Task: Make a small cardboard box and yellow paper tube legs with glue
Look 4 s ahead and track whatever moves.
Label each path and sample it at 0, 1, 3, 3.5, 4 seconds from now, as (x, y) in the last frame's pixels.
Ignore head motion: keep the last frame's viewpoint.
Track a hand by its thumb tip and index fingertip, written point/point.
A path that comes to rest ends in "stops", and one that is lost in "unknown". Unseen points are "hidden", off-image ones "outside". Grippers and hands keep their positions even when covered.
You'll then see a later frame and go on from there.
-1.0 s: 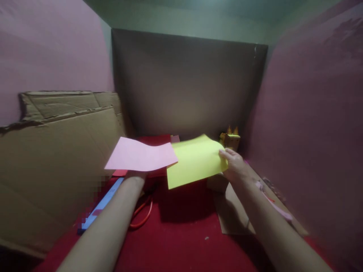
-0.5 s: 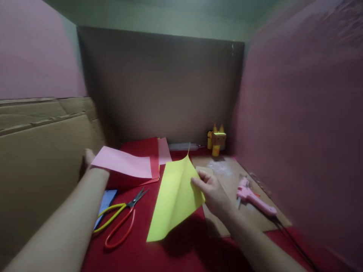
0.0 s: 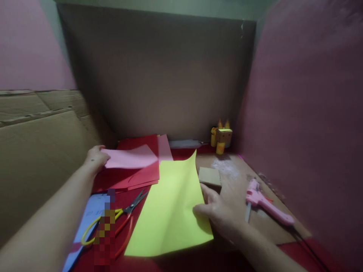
yellow paper sheet: (171, 206) (170, 194) (152, 199) (155, 185) (164, 166)
small cardboard box: (210, 179) hidden (205, 182) (217, 178) (221, 180)
right hand: (195, 215)/(183, 189) (199, 202)/(190, 189) (209, 192)/(202, 161) (220, 177)/(213, 160) (184, 191)/(185, 184)

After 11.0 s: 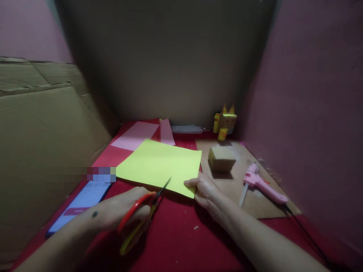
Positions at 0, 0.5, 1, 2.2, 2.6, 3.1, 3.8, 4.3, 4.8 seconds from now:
yellow paper sheet: (163, 165) (163, 166) (164, 165) (164, 165) (164, 166) (164, 167) (162, 168) (166, 172) (169, 169)
scissors with red and yellow handles: (145, 212) (144, 212) (147, 211) (147, 212) (151, 205) (155, 202) (148, 206) (144, 212) (136, 215)
left hand: (153, 218)/(145, 225) (153, 214)/(152, 220) (157, 214)/(158, 230) (160, 217)/(154, 222) (163, 211)/(158, 214) (168, 207)/(159, 212) (161, 207)/(154, 211) (155, 198)/(141, 223) (134, 209)/(134, 207)
right hand: (185, 185)/(183, 169) (184, 183)/(186, 171) (185, 185)/(185, 170) (184, 186)/(183, 169) (184, 186)/(183, 171) (183, 187)/(183, 171) (186, 174)/(187, 171) (187, 179)/(185, 169) (189, 170)/(189, 159)

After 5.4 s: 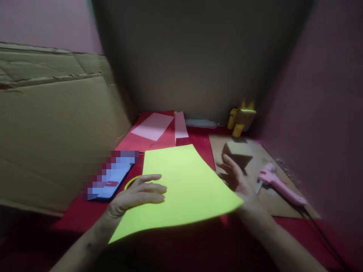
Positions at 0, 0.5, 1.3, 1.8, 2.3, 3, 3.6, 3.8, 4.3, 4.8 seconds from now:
yellow paper sheet: (175, 189) (183, 199) (183, 182) (184, 181) (182, 178) stops
left hand: (155, 196)/(163, 197) (143, 223)/(157, 225) (161, 192)/(152, 199) (157, 195)/(160, 169) (167, 212)/(184, 201) (183, 232)/(192, 204) (184, 234)/(194, 203) (187, 235)/(191, 202) (200, 265)/(194, 206) (203, 260)/(189, 208)
right hand: (214, 189)/(215, 165) (218, 215)/(205, 213) (213, 190)/(211, 189) (212, 195)/(215, 189) (215, 195)/(204, 178) (212, 201)/(205, 190) (186, 258)/(190, 203) (187, 259)/(190, 202) (189, 256)/(190, 206) (188, 257)/(189, 205)

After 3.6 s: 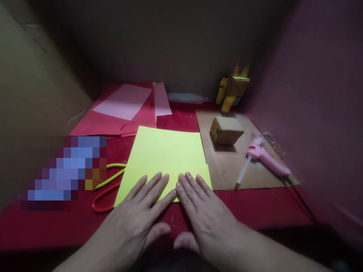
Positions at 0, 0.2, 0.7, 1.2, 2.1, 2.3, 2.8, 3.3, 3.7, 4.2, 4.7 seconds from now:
yellow paper sheet: (167, 162) (167, 163) (168, 162) (167, 162) (164, 164) (164, 164) (165, 164) (165, 166) (164, 165) (132, 166) (150, 148)
left hand: (168, 222)/(178, 189) (172, 223)/(175, 188) (187, 250)/(179, 192) (190, 245)/(173, 194) (174, 232)/(174, 196) (172, 232)/(174, 197) (168, 230)/(166, 199) (129, 187)/(117, 169) (130, 181)/(126, 159) (108, 200)/(115, 187) (98, 172)/(100, 153)
right hand: (170, 249)/(175, 189) (172, 249)/(174, 188) (175, 243)/(175, 191) (174, 244)/(173, 191) (170, 247)/(175, 193) (193, 241)/(191, 197) (215, 239)/(212, 203) (194, 222)/(187, 195) (190, 215)/(182, 188) (184, 188)/(165, 168) (224, 147)/(207, 146)

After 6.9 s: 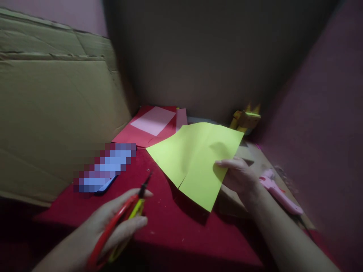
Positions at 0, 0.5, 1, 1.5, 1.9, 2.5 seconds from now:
yellow paper sheet: (197, 159) (193, 164) (191, 168) stops
scissors with red and yellow handles: hidden (156, 229) (164, 219) (171, 221) (173, 220) (176, 217)
right hand: (217, 164)/(211, 147) (219, 168)/(210, 153) (217, 172)/(209, 156) stops

